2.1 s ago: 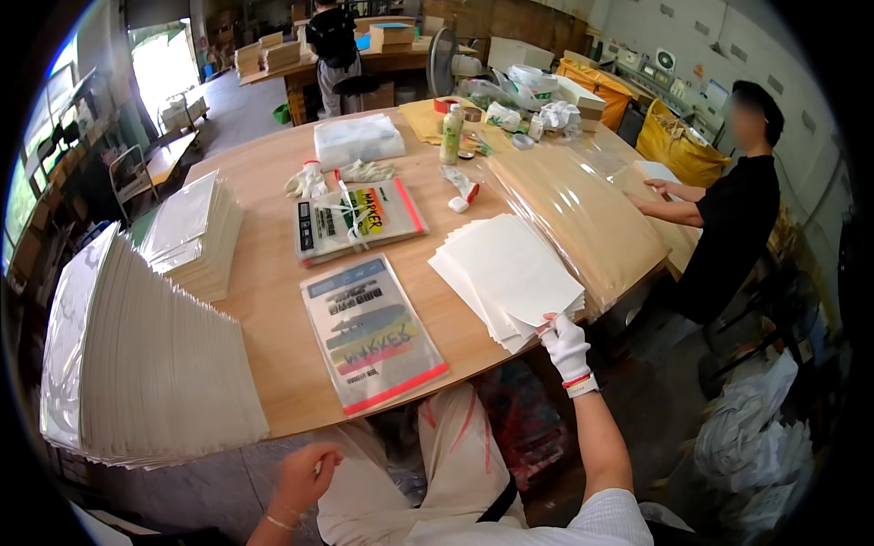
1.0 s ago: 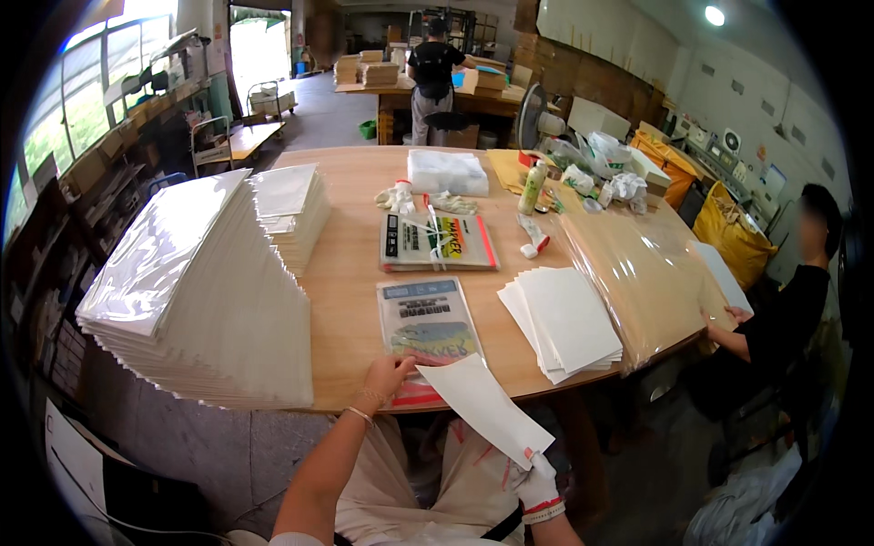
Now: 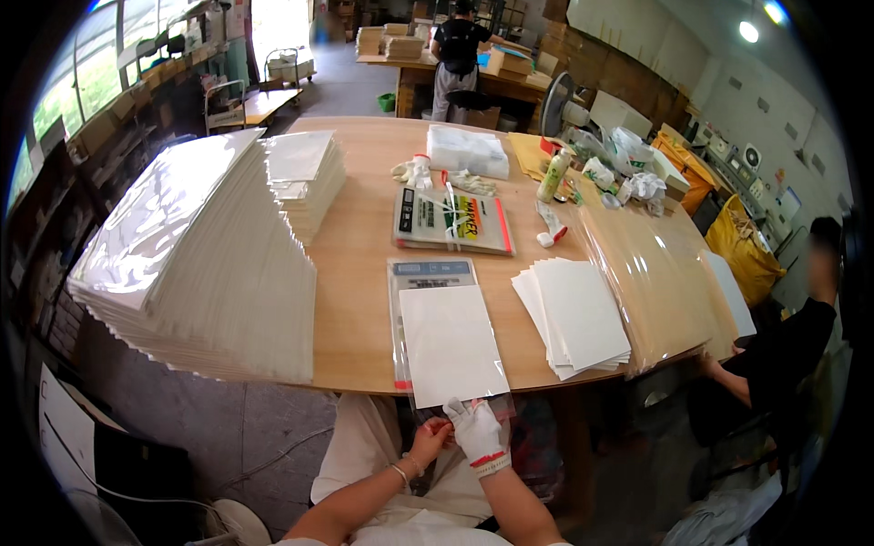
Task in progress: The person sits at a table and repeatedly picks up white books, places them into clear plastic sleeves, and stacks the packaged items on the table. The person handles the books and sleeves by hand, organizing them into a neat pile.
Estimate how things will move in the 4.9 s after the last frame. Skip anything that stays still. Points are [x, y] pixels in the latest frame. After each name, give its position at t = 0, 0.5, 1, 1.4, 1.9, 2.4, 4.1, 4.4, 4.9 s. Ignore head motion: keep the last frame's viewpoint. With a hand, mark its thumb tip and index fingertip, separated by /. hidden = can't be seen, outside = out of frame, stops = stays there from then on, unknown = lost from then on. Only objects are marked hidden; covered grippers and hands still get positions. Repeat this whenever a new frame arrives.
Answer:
white book: [452, 343] [451, 346] [447, 353] [448, 353] [451, 366] [249, 201] [164, 204] stops
white book: [582, 311] [582, 311] [582, 311] [582, 311] [582, 311] [582, 311] [570, 345] [488, 414] [495, 402]
clear printed plastic sleeve: [452, 345] [452, 350] [449, 354] [452, 351] [453, 366] [248, 201] [164, 204] stops
clear printed plastic sleeve: hidden hidden hidden hidden hidden [466, 344] [456, 319] [454, 320] [438, 321]
left hand: [450, 426]/[450, 424] [406, 422]/[420, 427] [395, 426]/[391, 411] [401, 418]/[397, 412] [398, 406]/[402, 409] [132, 276]/[139, 255] [415, 345]/[414, 341] [410, 344]/[409, 329] [422, 352]/[416, 346]
right hand: [479, 401]/[470, 395] [417, 430]/[421, 425] [548, 477]/[553, 473] [503, 408]/[503, 410] [493, 411]/[497, 407] [355, 293]/[342, 264] [611, 381]/[607, 367] [548, 443]/[534, 425] [531, 441]/[528, 435]

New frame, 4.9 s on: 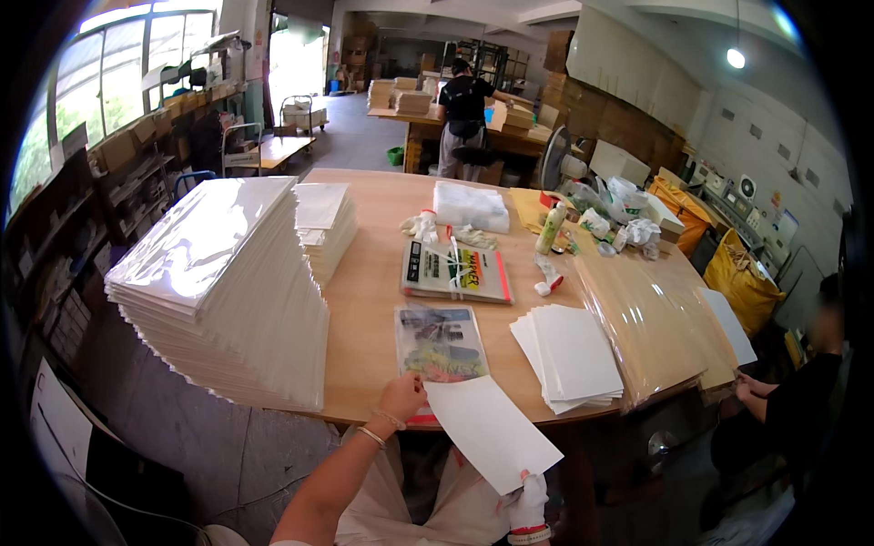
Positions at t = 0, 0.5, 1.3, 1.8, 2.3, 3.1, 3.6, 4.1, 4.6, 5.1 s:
white book: [492, 430] [473, 437] [463, 383] [460, 390] [462, 387] [461, 377] [468, 349] [450, 272] [210, 231] [205, 230]
clear printed plastic sleeve: [441, 352] [438, 361] [464, 383] [468, 387] [473, 386] [465, 379] [470, 348] [451, 272] [210, 231] [205, 230]
left hand: [425, 388]/[420, 383] [456, 437]/[461, 431] [417, 453]/[430, 460] [409, 448]/[430, 458] [409, 448]/[407, 443] [407, 407]/[416, 410] [445, 348]/[449, 346] [405, 338]/[399, 322] [126, 257]/[132, 248] [376, 441]/[381, 432]
right hand: [527, 468]/[524, 463] [501, 485]/[499, 482] [438, 458]/[441, 454] [572, 488]/[572, 489] [509, 444]/[508, 440] [508, 413]/[507, 425] [506, 391]/[504, 397] [470, 354]/[469, 328] [240, 270]/[238, 278] [567, 403]/[572, 395]

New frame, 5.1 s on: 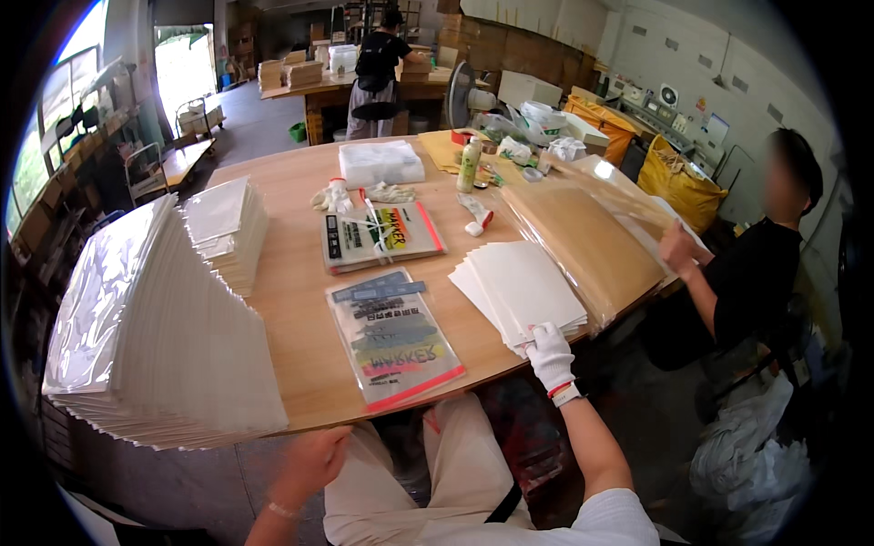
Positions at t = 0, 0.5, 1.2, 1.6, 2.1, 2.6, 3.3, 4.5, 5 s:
white book: [530, 287] [521, 280] [450, 432] [462, 409] [444, 412] [407, 353] [408, 360] [367, 338] [94, 292]
clear printed plastic sleeve: [395, 339] [391, 331] [389, 334] [380, 333] [405, 356] [406, 357] [410, 359] [367, 339] [93, 293]
left hand: [343, 446]/[344, 435] [379, 389]/[378, 381] [371, 370]/[370, 366] [377, 380]/[380, 379] [441, 431]/[443, 424] [394, 432]/[399, 425] [378, 445]/[375, 437] [346, 440]/[333, 434] [46, 367]/[47, 350]
right hand: [526, 342]/[530, 332] [564, 303]/[555, 315] [518, 450]/[504, 440] [503, 452]/[497, 442] [475, 460]/[469, 451] [433, 427]/[433, 433] [544, 449]/[544, 443] [423, 411]/[413, 392] [127, 333]/[125, 328]

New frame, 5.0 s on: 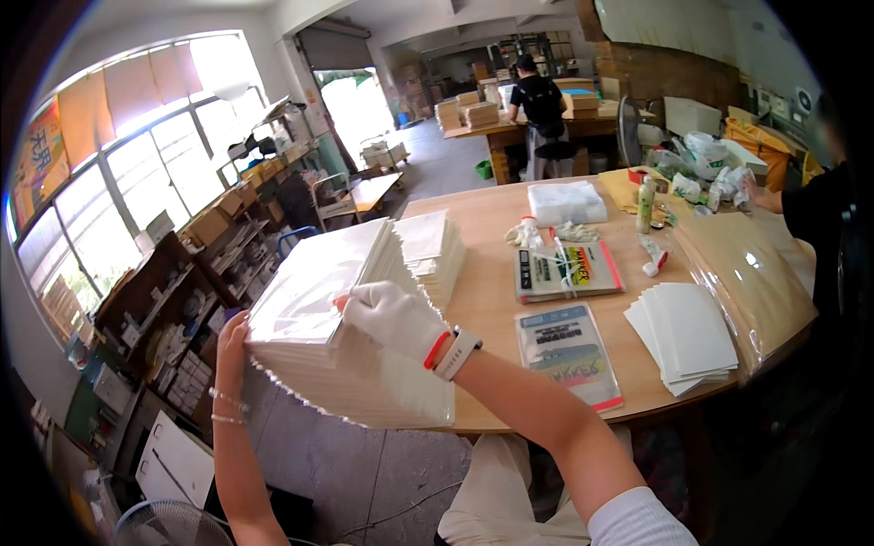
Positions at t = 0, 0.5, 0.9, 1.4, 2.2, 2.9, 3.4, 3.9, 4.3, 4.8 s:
white book: [690, 328] [693, 324] [699, 317] [687, 362] [616, 424] [601, 436] [584, 380] [584, 381] [582, 383] [580, 387]
clear printed plastic sleeve: [567, 355] [567, 355] [567, 355] [572, 358] [568, 356] [564, 361] [584, 383] stops
left hand: [240, 324]/[244, 313] [381, 442]/[384, 438] [507, 450]/[511, 445] [550, 399]/[549, 394] [540, 378]/[533, 377] [586, 433]/[583, 420] [584, 457]/[586, 451] [540, 450]/[553, 455] [530, 454]/[538, 456] [542, 448]/[538, 444]
right hand: [356, 311]/[350, 308] [674, 372]/[679, 363] [699, 356]/[702, 356] [692, 432]/[690, 432] [655, 459]/[651, 447] [633, 477]/[625, 473] [614, 431]/[602, 429] [550, 461]/[552, 453] [704, 461]/[702, 458] [627, 431]/[626, 431]

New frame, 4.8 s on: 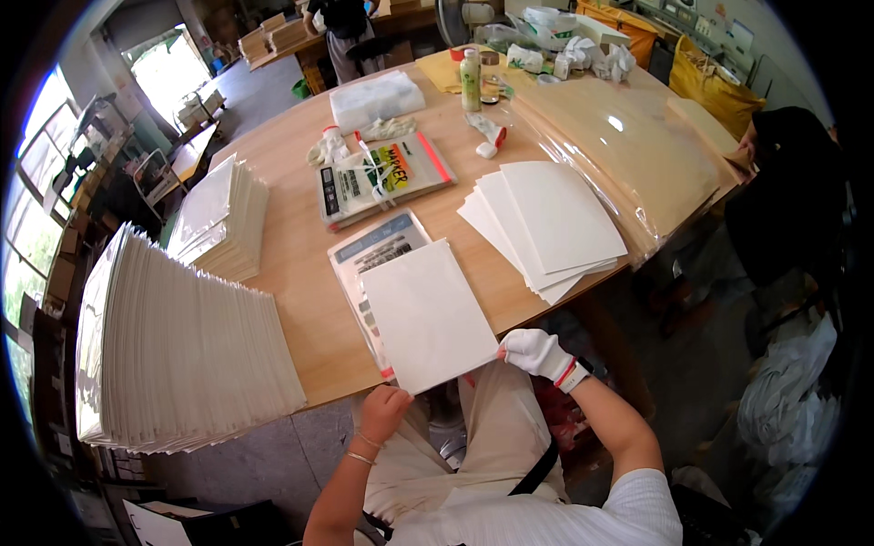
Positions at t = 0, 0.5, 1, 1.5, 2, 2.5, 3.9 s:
white book: [429, 315] [433, 316] [323, 305] [98, 329] stops
white book: [564, 217] [564, 217] [564, 217] [564, 217] [569, 211] [568, 208] [596, 242]
clear printed plastic sleeve: [429, 315] [433, 316] [321, 307] [98, 330] stops
left hand: [412, 396]/[406, 394] [393, 388]/[395, 393] [297, 434]/[288, 419] [83, 410]/[82, 394] [280, 439]/[278, 432] [399, 409]/[403, 404] [402, 326]/[400, 321]
right hand: [504, 352]/[504, 352] [500, 344]/[506, 343] [420, 369]/[406, 344] [123, 374]/[121, 364] [555, 268]/[560, 247] [559, 251]/[565, 247] [610, 282]/[608, 281]

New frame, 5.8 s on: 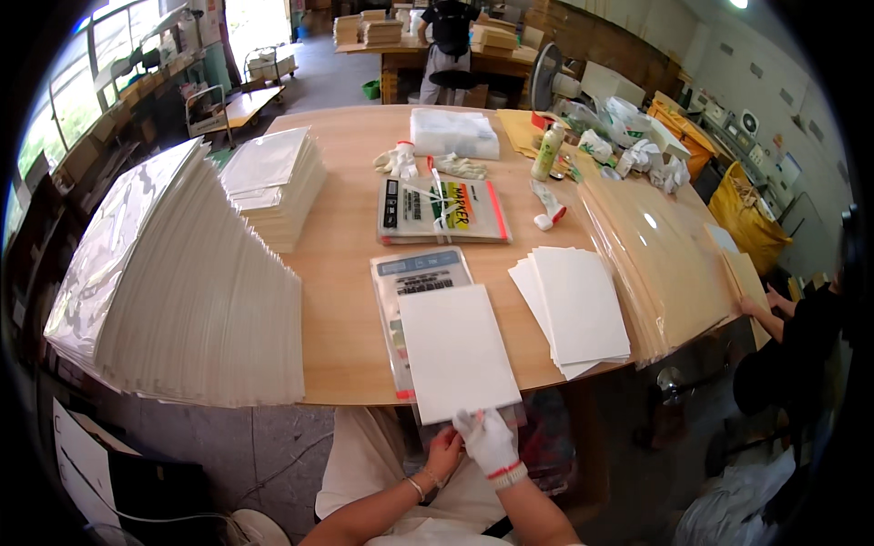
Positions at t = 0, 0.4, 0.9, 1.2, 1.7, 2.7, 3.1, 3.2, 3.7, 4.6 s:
white book: [459, 352] [450, 345] [443, 349] [447, 349] [448, 355] [139, 239] [113, 242] stops
white book: [580, 303] [580, 303] [580, 303] [580, 303] [580, 303] [580, 303] [580, 303] [580, 303] [582, 304] [482, 426]
clear printed plastic sleeve: [459, 356] [450, 352] [444, 356] [447, 353] [450, 355] [138, 240] [113, 242] stops
left hand: [464, 435]/[465, 427] [417, 425]/[424, 419] [399, 423]/[419, 431] [395, 430]/[392, 415] [406, 411]/[395, 414] [65, 347]/[60, 324] [56, 314]/[53, 292] [55, 356]/[46, 334] [351, 432]/[352, 426] [408, 342]/[407, 336]
right hand: [485, 413]/[479, 405] [456, 430]/[454, 430] [588, 408]/[587, 406] [546, 447]/[547, 437] [504, 398]/[508, 399] [259, 329]/[246, 301] [201, 348]/[190, 328] [324, 380]/[310, 367] [564, 363]/[578, 350] [556, 442]/[541, 427]

